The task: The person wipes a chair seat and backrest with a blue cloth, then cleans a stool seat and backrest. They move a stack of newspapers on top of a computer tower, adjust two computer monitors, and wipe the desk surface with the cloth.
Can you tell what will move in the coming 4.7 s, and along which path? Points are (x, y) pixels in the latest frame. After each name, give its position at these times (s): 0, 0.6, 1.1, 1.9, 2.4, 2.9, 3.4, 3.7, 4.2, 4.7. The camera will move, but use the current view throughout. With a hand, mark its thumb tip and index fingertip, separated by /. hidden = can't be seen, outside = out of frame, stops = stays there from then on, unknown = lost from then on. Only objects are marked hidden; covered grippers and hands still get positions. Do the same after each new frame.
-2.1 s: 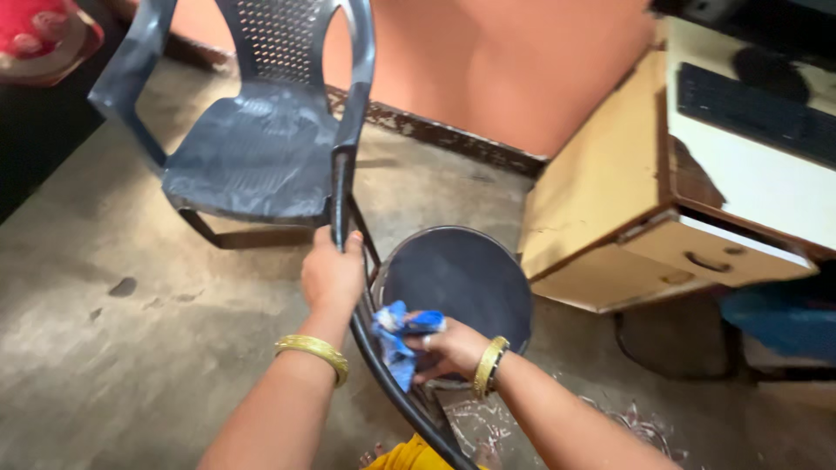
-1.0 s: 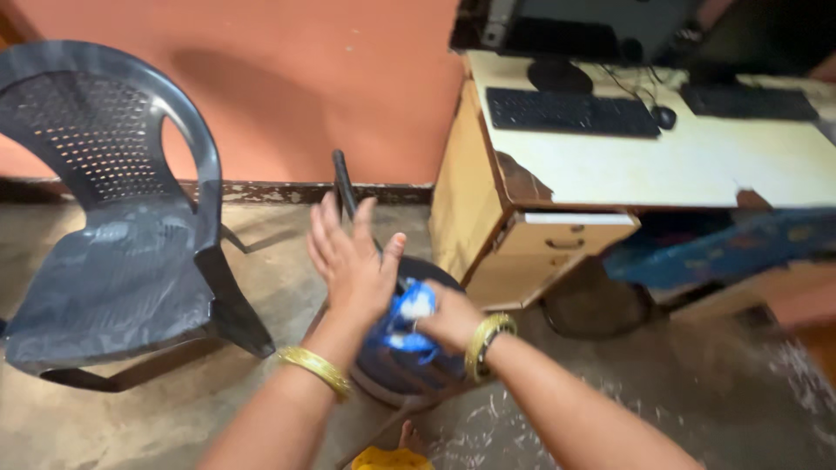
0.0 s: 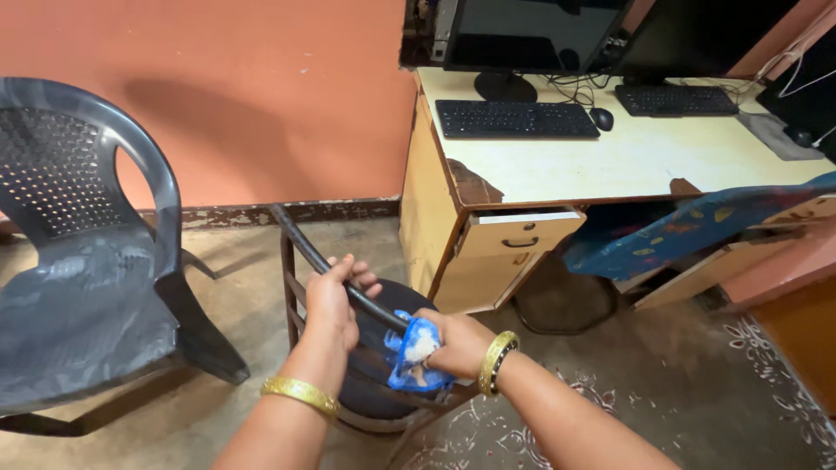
metal chair with round black seat: (379, 352) (468, 391) (490, 399) (473, 409) (512, 409) (514, 406) (473, 402) (433, 394) (391, 369) (386, 370)
blue patterned cloth: (417, 352) (539, 350) (540, 346) (545, 400) (610, 452) (609, 444) (590, 400) (542, 370) (469, 356) (485, 374)
left hand: (348, 259)/(339, 259) (433, 234)/(429, 242) (423, 260)/(424, 265) (358, 327)/(368, 351) (454, 419)/(436, 432) (459, 417)/(438, 429) (445, 469)/(440, 453) (389, 438)/(392, 420) (297, 365)/(304, 361) (319, 394)/(329, 392)
right hand: (426, 362)/(412, 327) (542, 357)/(531, 337) (549, 352)/(538, 334) (555, 404)/(543, 386) (622, 455)/(605, 434) (618, 455)/(603, 425) (606, 408)/(590, 382) (565, 377)/(548, 355) (476, 366)/(477, 343) (499, 388)/(489, 361)

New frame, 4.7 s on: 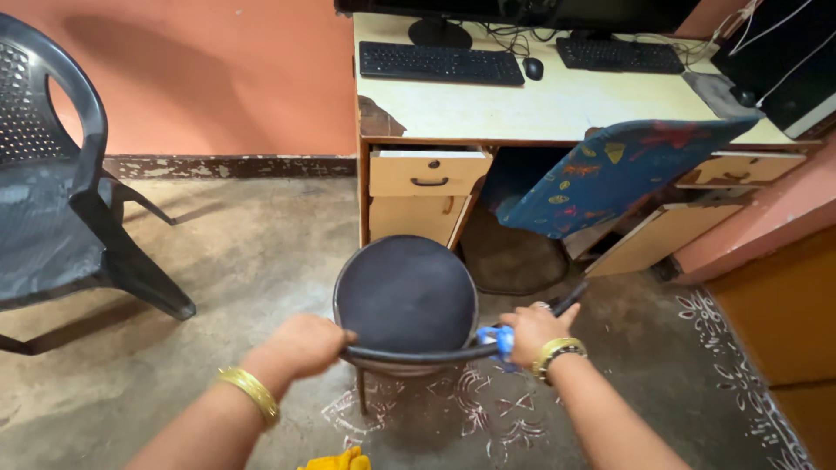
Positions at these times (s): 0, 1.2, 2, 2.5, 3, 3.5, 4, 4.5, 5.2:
metal chair with round black seat: (409, 313) (414, 296) stops
blue patterned cloth: (498, 342) (519, 262) (569, 202) (558, 204) (540, 235) (553, 246) (509, 181) (476, 180) (333, 213)
left hand: (336, 350)/(345, 349) (411, 255)/(409, 194) (550, 259)/(565, 167) (546, 247)/(537, 178) (513, 251)/(533, 209) (523, 268)/(534, 223) (495, 256)/(501, 189) (432, 224)/(452, 182) (324, 233)/(313, 206)
right hand: (512, 356)/(502, 330) (535, 287)/(523, 260) (551, 225)/(550, 166) (540, 214)/(527, 181) (529, 253)/(521, 209) (543, 254)/(527, 217) (511, 180)/(459, 188) (500, 180)/(477, 177) (489, 180)/(472, 171)

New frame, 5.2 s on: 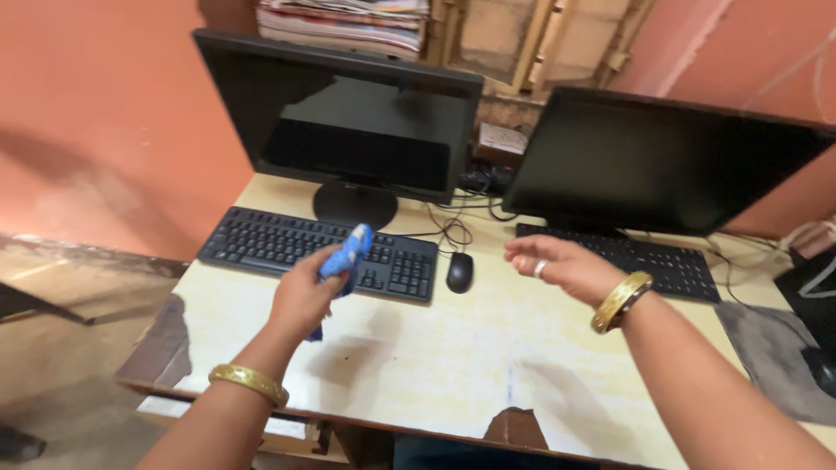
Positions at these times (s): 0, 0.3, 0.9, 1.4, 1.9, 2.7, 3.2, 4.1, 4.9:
blue patterned cloth: (345, 261) (347, 261) (352, 345) (259, 356) stops
large black keyboard: (317, 255) (317, 255) (317, 255) (422, 317) (439, 334) (351, 267) stops
black monitor with round base: (350, 124) (350, 124) (350, 124) (350, 124) (350, 124) (474, 223) (466, 234) (474, 253) outside
left hand: (346, 277)/(346, 251) (353, 281)/(358, 253) (357, 349)/(365, 344) (307, 305)/(274, 298) (328, 334)/(295, 319) (308, 230)/(326, 226) (290, 248)/(308, 247) (288, 239)/(304, 230) (351, 40)/outside
right hand: (516, 260)/(505, 247) (479, 224)/(472, 217) (511, 295)/(504, 284) (547, 368)/(567, 355) (558, 394)/(587, 370) (687, 237)/(652, 250) (686, 250)/(648, 251) (688, 260)/(653, 266) (541, 136)/(539, 83)

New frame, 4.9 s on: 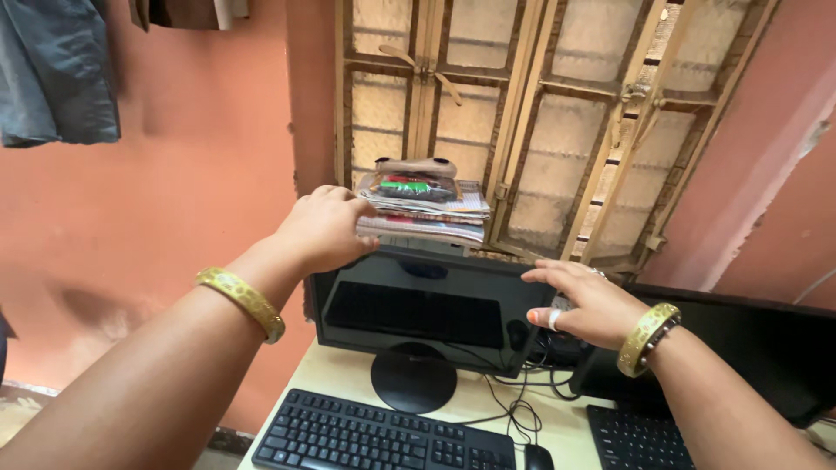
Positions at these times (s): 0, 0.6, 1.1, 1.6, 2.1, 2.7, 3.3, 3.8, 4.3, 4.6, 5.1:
white plush panda pouch: (415, 167) (415, 167) (470, 155) (502, 89) (428, 250) outside outside hidden hidden hidden hidden
left hand: (376, 246)/(371, 215) (434, 211)/(433, 193) (518, 187)/(488, 174) (496, 85)/(485, 108) (392, 229)/(422, 237) outside/(271, 460) outside outside (359, 275)/(360, 239) (417, 296)/(438, 249) (432, 342)/(495, 298)
right hand: (532, 320)/(524, 275) (543, 265)/(546, 226) (533, 269)/(532, 232) (536, 243)/(534, 195) (447, 269)/(447, 254) outside outside (337, 463)/(328, 441) (480, 311)/(480, 283) (518, 311)/(517, 273) (530, 351)/(502, 279)

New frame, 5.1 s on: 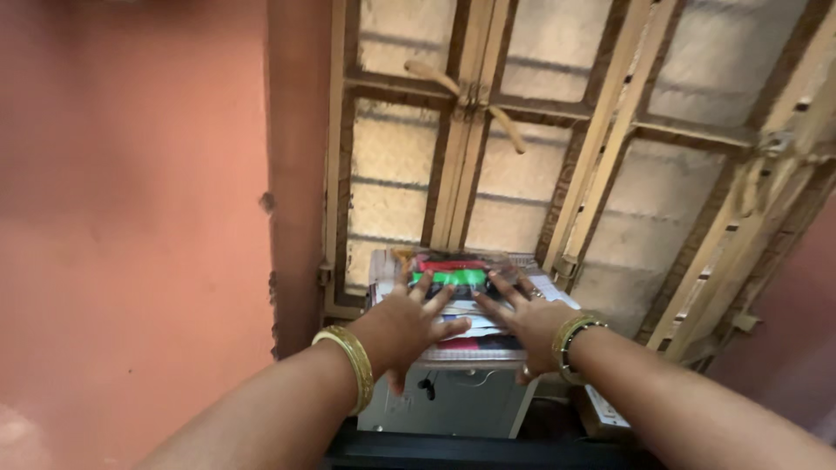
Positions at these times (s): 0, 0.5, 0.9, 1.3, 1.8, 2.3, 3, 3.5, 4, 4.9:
stack of newspapers and notebooks: (464, 307) (464, 307) (464, 307) (464, 307) (464, 307) (464, 307) (464, 307) (464, 307) (463, 287) (494, 276)
left hand: (391, 398)/(469, 323) (387, 375)/(471, 319) (461, 302)/(466, 273) (454, 286)/(467, 243) (438, 280)/(452, 247) (398, 327)/(450, 265) (418, 316)/(452, 262) (401, 266)/(384, 204) (392, 322)/(386, 272) (405, 316)/(407, 286)
right hand: (523, 391)/(476, 294) (524, 378)/(479, 302) (534, 369)/(513, 286) (532, 357)/(516, 288) (520, 344)/(507, 295) (513, 336)/(503, 291) (485, 344)/(489, 342) (543, 258)/(547, 242) (547, 305)/(544, 309) (507, 361)/(461, 268)

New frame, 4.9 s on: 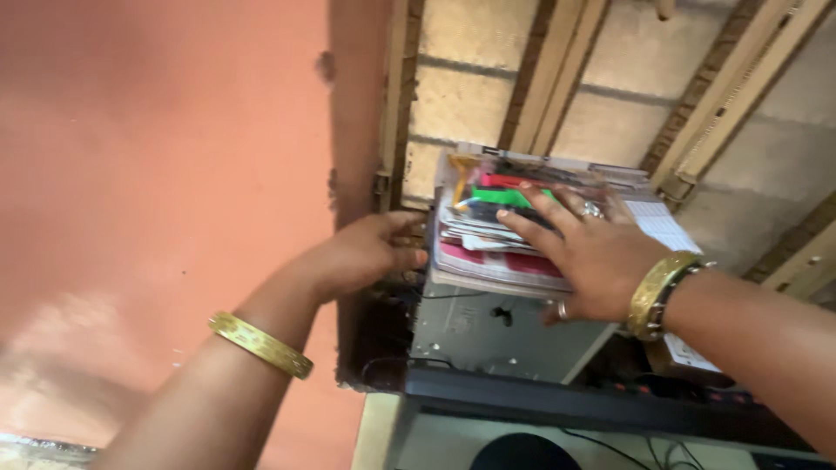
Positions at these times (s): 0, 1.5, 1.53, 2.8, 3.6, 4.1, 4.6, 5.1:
stack of newspapers and notebooks: (542, 228) (540, 206) (541, 206) (619, 170) (619, 170) (619, 170) (619, 170) (590, 230)
black earphones: (502, 315) (521, 333) (514, 336) hidden hidden hidden hidden hidden
left hand: (425, 261)/(430, 221) (545, 298)/(552, 300) (541, 298)/(549, 300) (300, 205)/(283, 170) (406, 199)/(411, 167) (463, 245)/(473, 216) (546, 282)/(557, 236) (554, 258)/(556, 274)
right hand: (539, 325)/(499, 210) (602, 267)/(552, 165) (602, 266)/(552, 166) (443, 179)/(430, 107) (514, 225)/(532, 152) (685, 257)/(752, 202) (713, 289)/(774, 207) (599, 363)/(579, 241)

